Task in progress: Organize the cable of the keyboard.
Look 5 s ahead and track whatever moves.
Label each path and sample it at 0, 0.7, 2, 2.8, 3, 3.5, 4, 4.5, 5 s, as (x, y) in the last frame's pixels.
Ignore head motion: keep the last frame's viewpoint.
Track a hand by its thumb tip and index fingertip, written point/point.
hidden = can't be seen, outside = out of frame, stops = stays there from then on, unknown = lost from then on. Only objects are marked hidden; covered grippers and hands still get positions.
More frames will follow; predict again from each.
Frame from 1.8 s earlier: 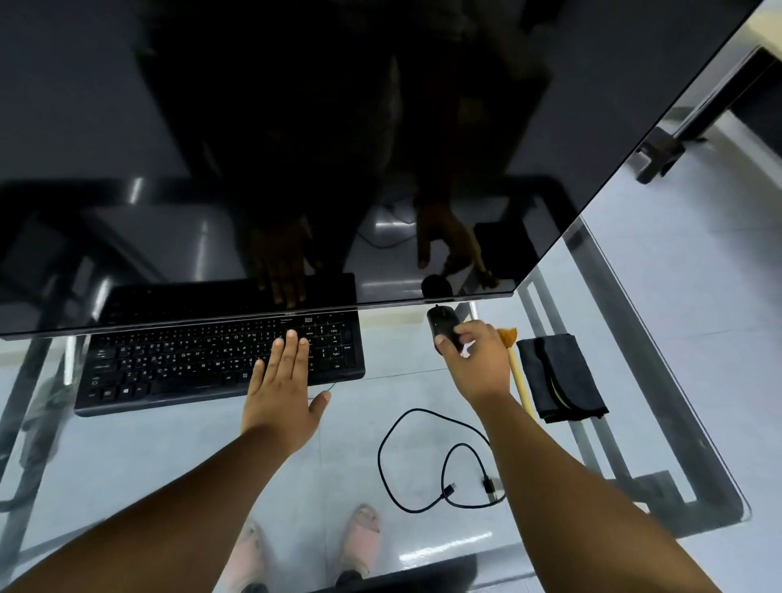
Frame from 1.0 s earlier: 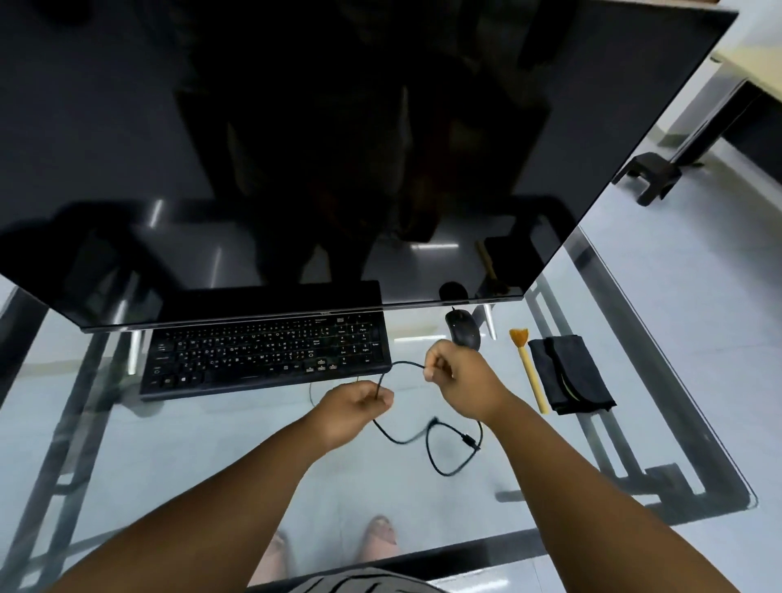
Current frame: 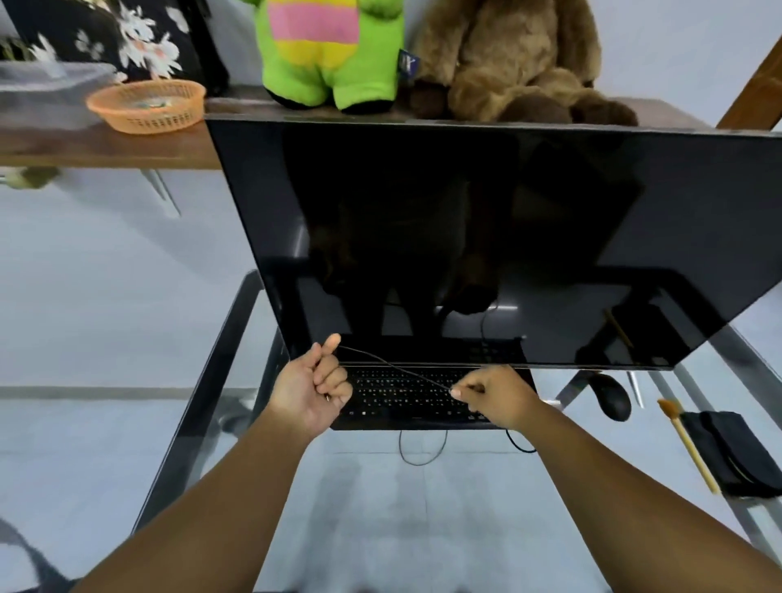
black USB cable: (409, 373) (433, 417) (433, 414) (442, 403) (436, 394) (430, 399) (443, 388) (443, 379) (436, 377)
left hand: (321, 348)/(340, 342) (310, 365)/(306, 357) (329, 360)/(350, 351) (409, 410)/(420, 420) (417, 383)/(443, 429) (406, 364)/(409, 392) (417, 360)/(424, 387) (417, 362)/(428, 384) (411, 365)/(424, 382)
right hand: (453, 389)/(453, 398) (460, 422)/(454, 436) (461, 432)/(477, 451) (482, 376)/(483, 394) (479, 342)/(472, 354) (458, 397)/(456, 400) (471, 370)/(470, 372) (463, 384)/(464, 381) (458, 367)/(456, 373)

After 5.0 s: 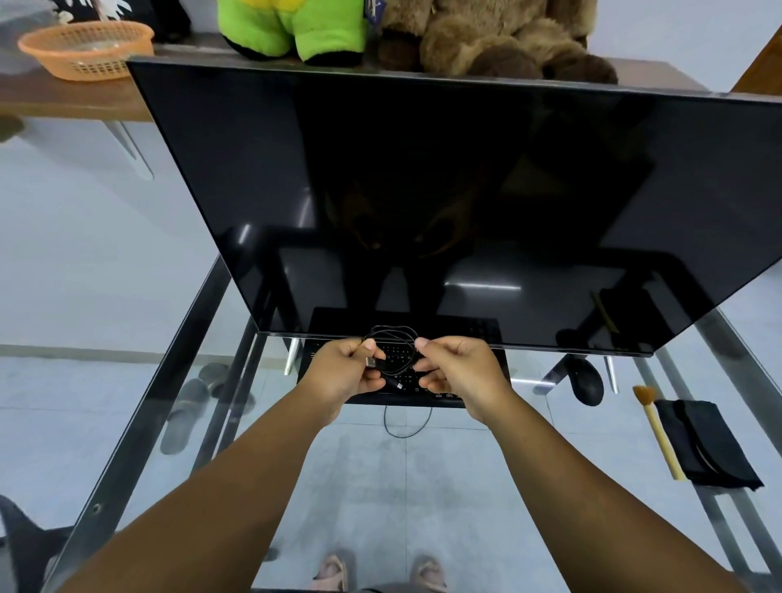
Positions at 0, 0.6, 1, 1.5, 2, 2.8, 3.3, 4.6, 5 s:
black USB cable: (393, 353) (399, 353) (404, 355) (423, 360) (435, 350) (435, 354) (434, 357) (485, 376) (535, 389)
left hand: (372, 339)/(384, 358) (378, 348)/(381, 338) (401, 369)/(395, 346) (409, 362)/(411, 338) (419, 358)/(418, 333) (421, 358)/(420, 333) (421, 360)/(420, 340) (469, 382)/(477, 364) (523, 390)/(525, 379)
right hand: (418, 343)/(417, 350) (420, 357)/(426, 343) (428, 356)/(429, 342) (445, 362)/(447, 348) (459, 377)/(458, 370) (447, 353)/(454, 347) (448, 359)/(446, 358) (504, 391)/(506, 382) (556, 393)/(560, 381)

